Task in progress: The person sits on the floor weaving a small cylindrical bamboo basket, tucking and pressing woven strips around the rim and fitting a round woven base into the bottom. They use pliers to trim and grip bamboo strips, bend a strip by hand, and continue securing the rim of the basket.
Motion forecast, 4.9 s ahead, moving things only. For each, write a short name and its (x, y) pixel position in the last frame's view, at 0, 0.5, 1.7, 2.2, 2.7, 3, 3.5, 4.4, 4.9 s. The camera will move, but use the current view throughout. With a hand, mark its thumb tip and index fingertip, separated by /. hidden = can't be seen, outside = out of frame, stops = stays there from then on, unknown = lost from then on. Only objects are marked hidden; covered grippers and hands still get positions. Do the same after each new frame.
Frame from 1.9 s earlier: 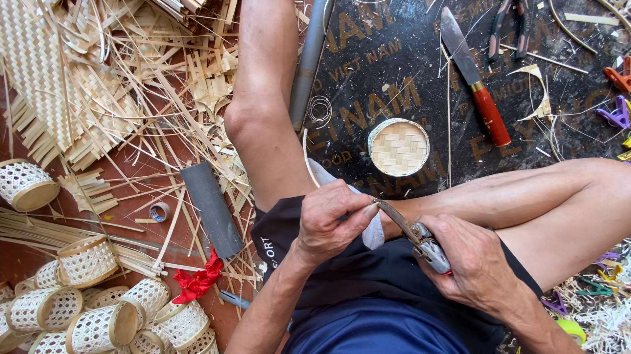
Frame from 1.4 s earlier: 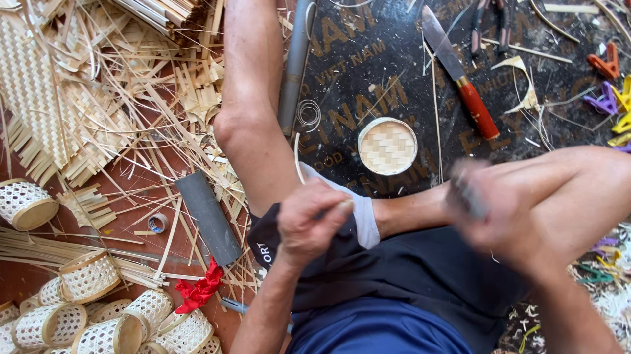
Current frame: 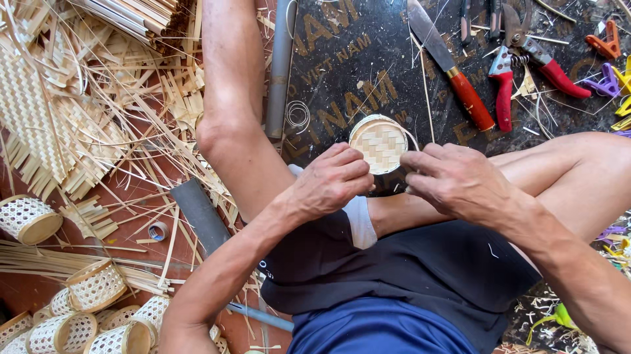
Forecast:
thin bamboo strip: (402, 129) (389, 125) hidden hidden hidden hidden hidden hidden hidden
left hand: (369, 191)/(366, 183) (370, 177)/(365, 175) (362, 188)/(368, 177) (362, 186)/(365, 178) (363, 188)/(367, 177) (364, 187)/(368, 175) (366, 174)/(362, 167) (361, 162)/(352, 151) (364, 164)/(354, 141)
right hand: (416, 193)/(418, 182) (409, 184)/(407, 179) (387, 183)/(390, 175) (395, 185)/(391, 179) (398, 175)/(393, 171) (391, 179)/(391, 173) (380, 175)/(382, 167) (396, 170)/(394, 158) (406, 136)/(399, 122)

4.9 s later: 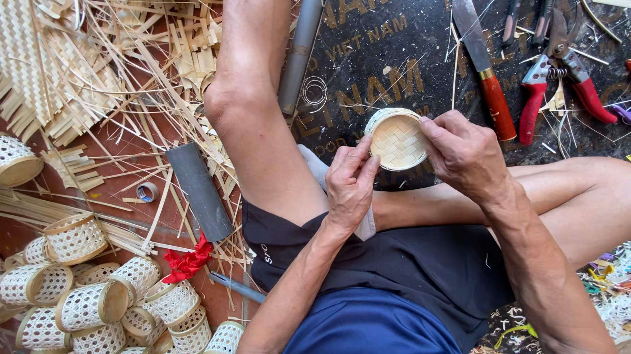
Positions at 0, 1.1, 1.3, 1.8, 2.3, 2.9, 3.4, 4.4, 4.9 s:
small woven bamboo basket: (396, 139) (397, 140) (392, 141) (390, 139) (389, 137) (391, 137) (391, 135) (388, 129) (388, 129)
left hand: (376, 159)/(370, 134) (372, 154)/(375, 126) (365, 146)/(374, 121) (365, 147)/(375, 120) (365, 144)/(376, 117) (379, 168)/(378, 118) (371, 160)/(374, 113) (358, 125)/(362, 113) (369, 142)/(367, 132)
right hand: (426, 137)/(422, 122) (422, 139)/(419, 127) (420, 165)/(417, 133) (415, 171)/(417, 162) (412, 166)/(410, 157) (409, 165)/(413, 159) (400, 167)/(408, 158) (399, 163)/(403, 154) (405, 162)/(411, 154)

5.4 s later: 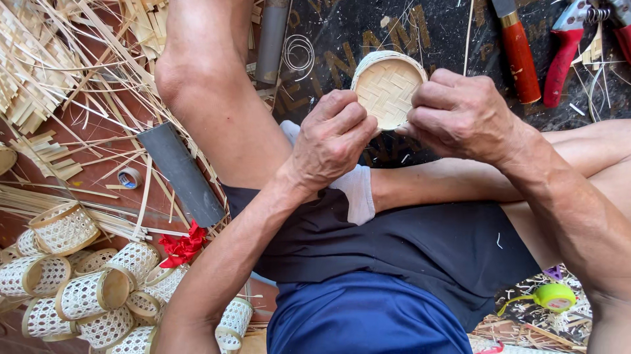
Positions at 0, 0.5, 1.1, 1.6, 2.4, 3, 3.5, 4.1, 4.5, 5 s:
small woven bamboo basket: (388, 90) (389, 93) (388, 94) (383, 90) (378, 96) (377, 96) (372, 106) (381, 116) (383, 118) (390, 122)
left hand: (373, 130)/(372, 123) (375, 134)/(373, 128) (359, 134)/(370, 124) (388, 127)/(390, 120) (382, 131)/(376, 130) (380, 135)/(381, 125) (378, 142)/(376, 118) (371, 86)/(373, 74) (371, 90)/(374, 77) (369, 109)/(371, 91)
right hand: (405, 126)/(423, 124) (399, 123)/(423, 123) (396, 117)/(408, 118) (402, 124)/(407, 114) (416, 113)/(416, 103) (413, 109)/(407, 92) (397, 98)/(408, 80) (391, 94)/(396, 77) (399, 87)/(405, 78) (414, 98)/(416, 91)

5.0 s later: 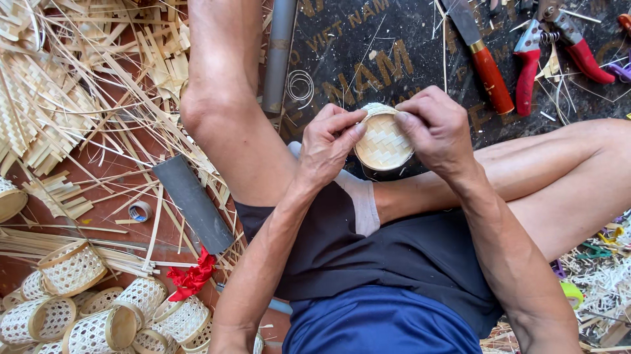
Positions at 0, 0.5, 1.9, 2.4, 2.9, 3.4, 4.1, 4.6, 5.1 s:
small woven bamboo basket: (383, 139) (391, 147) (384, 166) (367, 167) (353, 164) (337, 160) (356, 147) (360, 158) (370, 177)
left hand: (363, 129)/(363, 113) (368, 160)/(361, 130) (374, 206)/(367, 187) (362, 209)/(364, 203) (343, 202)/(336, 189) (339, 194)/(334, 187) (339, 178)/(331, 168) (357, 194)/(353, 181) (352, 206)/(353, 202)
right hand: (401, 116)/(403, 111) (424, 152)/(424, 142) (408, 203)/(417, 189) (390, 205)/(391, 198) (383, 193)/(388, 174) (363, 193)/(365, 185) (385, 170)/(392, 153) (386, 189)/(387, 179) (408, 182)/(403, 162)

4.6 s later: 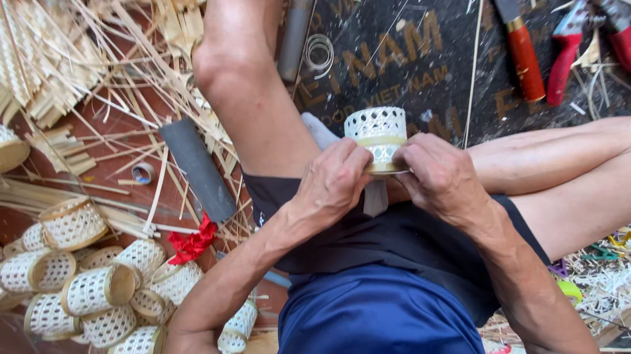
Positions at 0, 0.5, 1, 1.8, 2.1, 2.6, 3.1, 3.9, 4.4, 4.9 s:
small woven bamboo basket: (377, 139) (385, 159) (400, 103) (412, 109) (412, 109) (412, 109) (432, 152) (443, 148) (435, 149) (414, 145)
long grey plastic pipe: (295, 40) (295, 40) (295, 40) outside outside outside (482, 184) (495, 231) (492, 209) (597, 227)
left hand: (369, 177)/(367, 162) (362, 188)/(364, 184) (356, 116)/(353, 97) (299, 32)/(286, 11) (303, 34)/outside (424, 85)/(438, 45) (435, 130)/(438, 119) (439, 129)/(440, 121) (425, 132)/(426, 126) (391, 151)/(387, 144)
right hand: (399, 173)/(402, 163) (423, 169)/(420, 147) (427, 138)/(421, 125) (465, 90)/(472, 80) (534, 64)/(522, 34) outside (469, 213)/(511, 172) (463, 238)/(491, 204) (438, 212)/(465, 180) (475, 221)/(518, 183)

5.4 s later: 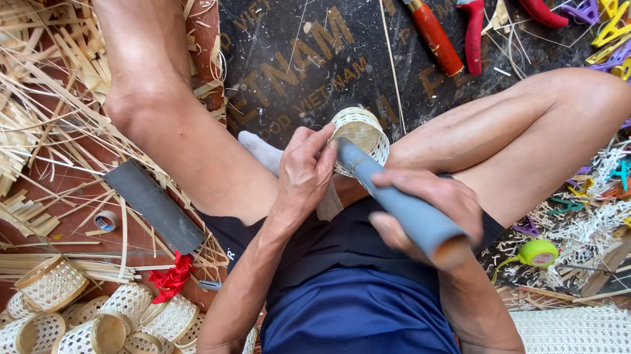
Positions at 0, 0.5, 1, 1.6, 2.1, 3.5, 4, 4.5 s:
small woven bamboo basket: (359, 141) (355, 141) (362, 135) (363, 132) (353, 123) (350, 135) (352, 135) (357, 135)
long grey plastic pipe: (396, 197) (382, 186) (404, 189) (393, 172) (443, 182) (394, 211) (543, 72) outside
left hand: (336, 143)/(334, 124) (335, 145)/(332, 126) (333, 149)/(335, 136) (335, 136)/(336, 128) (337, 134)/(333, 105) (325, 143)/(321, 128) (332, 137)/(321, 114) (340, 127)/(334, 111)
right hand: (364, 213)/(393, 174) (355, 197)/(373, 164) (384, 200)/(409, 157) (376, 175)/(396, 150) (438, 198)/(464, 159) (368, 214)/(384, 178) (465, 115)/(494, 68) (369, 65)/(344, 42)

